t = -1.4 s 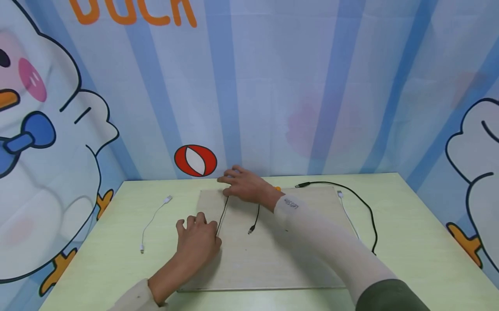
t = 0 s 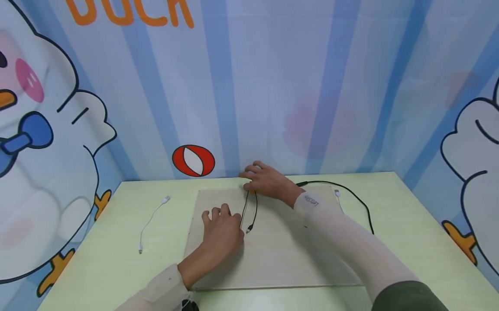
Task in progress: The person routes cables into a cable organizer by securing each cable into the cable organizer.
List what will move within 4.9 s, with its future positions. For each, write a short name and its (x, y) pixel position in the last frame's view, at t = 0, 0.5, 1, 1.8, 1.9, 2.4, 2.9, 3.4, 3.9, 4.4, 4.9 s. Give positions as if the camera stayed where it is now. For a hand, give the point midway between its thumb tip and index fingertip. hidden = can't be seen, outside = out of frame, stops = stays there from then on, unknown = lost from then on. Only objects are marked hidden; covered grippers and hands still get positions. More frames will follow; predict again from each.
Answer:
short black cable: (244, 210) (247, 207) (256, 204) (251, 202) (250, 202) (243, 203) (246, 202) (246, 201) (243, 207) (240, 212) (244, 212)
left hand: (238, 223) (246, 221) (254, 217) (260, 218) (260, 218) (262, 217) (263, 217) (261, 217) (258, 219) (254, 225) (244, 224)
right hand: (250, 186) (255, 185) (260, 182) (259, 182) (259, 182) (259, 181) (260, 180) (260, 181) (259, 182) (261, 180) (251, 182)

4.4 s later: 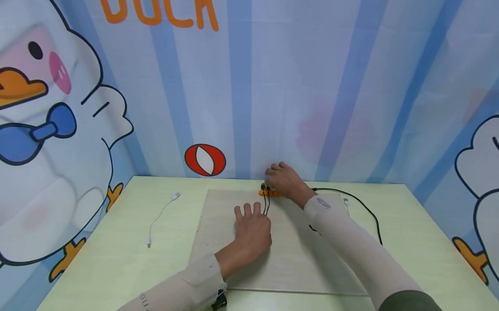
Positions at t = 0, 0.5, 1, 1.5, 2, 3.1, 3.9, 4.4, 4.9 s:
left hand: (262, 227) (252, 226) (235, 222) (211, 224) (195, 227) (162, 227) (156, 231) (154, 232) (153, 234)
right hand: (269, 183) (260, 184) (247, 185) (236, 187) (229, 191) (212, 199) (199, 201) (191, 201) (183, 199)

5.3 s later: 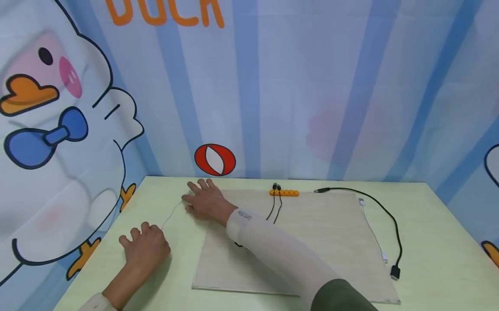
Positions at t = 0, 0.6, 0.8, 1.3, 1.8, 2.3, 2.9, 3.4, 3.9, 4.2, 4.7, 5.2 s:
short white cable: (167, 219) (168, 219) (173, 221) (178, 224) (179, 227) (187, 227) (196, 225) (208, 225) (220, 222) (227, 220) (237, 219) (249, 216)
left hand: (165, 235) (166, 235) (166, 235) (166, 237) (166, 237) (174, 238) (185, 238) (198, 238) (210, 238) (217, 237) (228, 236) (243, 233)
right hand: (190, 199) (191, 199) (193, 200) (199, 200) (201, 203) (209, 203) (216, 201) (225, 198) (235, 197) (240, 196) (247, 195) (256, 192)

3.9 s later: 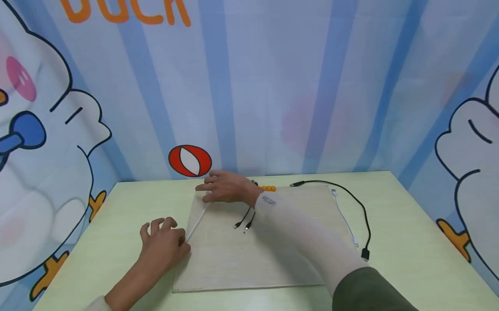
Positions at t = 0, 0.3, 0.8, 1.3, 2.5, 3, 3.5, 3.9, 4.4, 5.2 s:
short white cable: (197, 223) (204, 221) (215, 221) (223, 218) (251, 208) (260, 205) (261, 203) (258, 202) (249, 201) (243, 201)
left hand: (188, 240) (196, 239) (207, 236) (222, 232) (249, 219) (257, 218) (262, 217) stops
right hand: (213, 197) (219, 196) (226, 194) (235, 190) (253, 183) (259, 182) stops

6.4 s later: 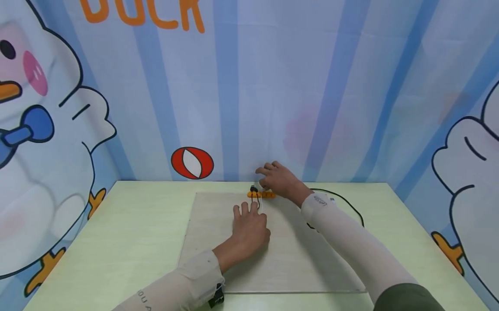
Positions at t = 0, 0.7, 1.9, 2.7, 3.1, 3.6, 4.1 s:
short white cable: (263, 206) (275, 198) stops
left hand: (263, 224) (263, 218) (279, 203) (299, 200) (307, 199) (319, 198) (323, 197)
right hand: (263, 186) (273, 187) (298, 204) (328, 220) (339, 227) (345, 231) (348, 237)

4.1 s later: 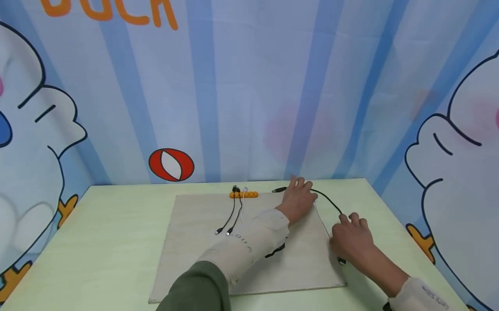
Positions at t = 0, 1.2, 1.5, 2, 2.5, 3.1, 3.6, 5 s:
flat white cable: (323, 222) (327, 223) (328, 224) (330, 225) (329, 224) (322, 222) (312, 222) (279, 218)
left hand: (306, 195) (317, 198) (317, 199) (319, 198) (319, 200) (310, 197) (299, 198) (270, 191)
right hand: (329, 233) (332, 236) (334, 237) (334, 239) (331, 238) (325, 232) (315, 235) (284, 231)

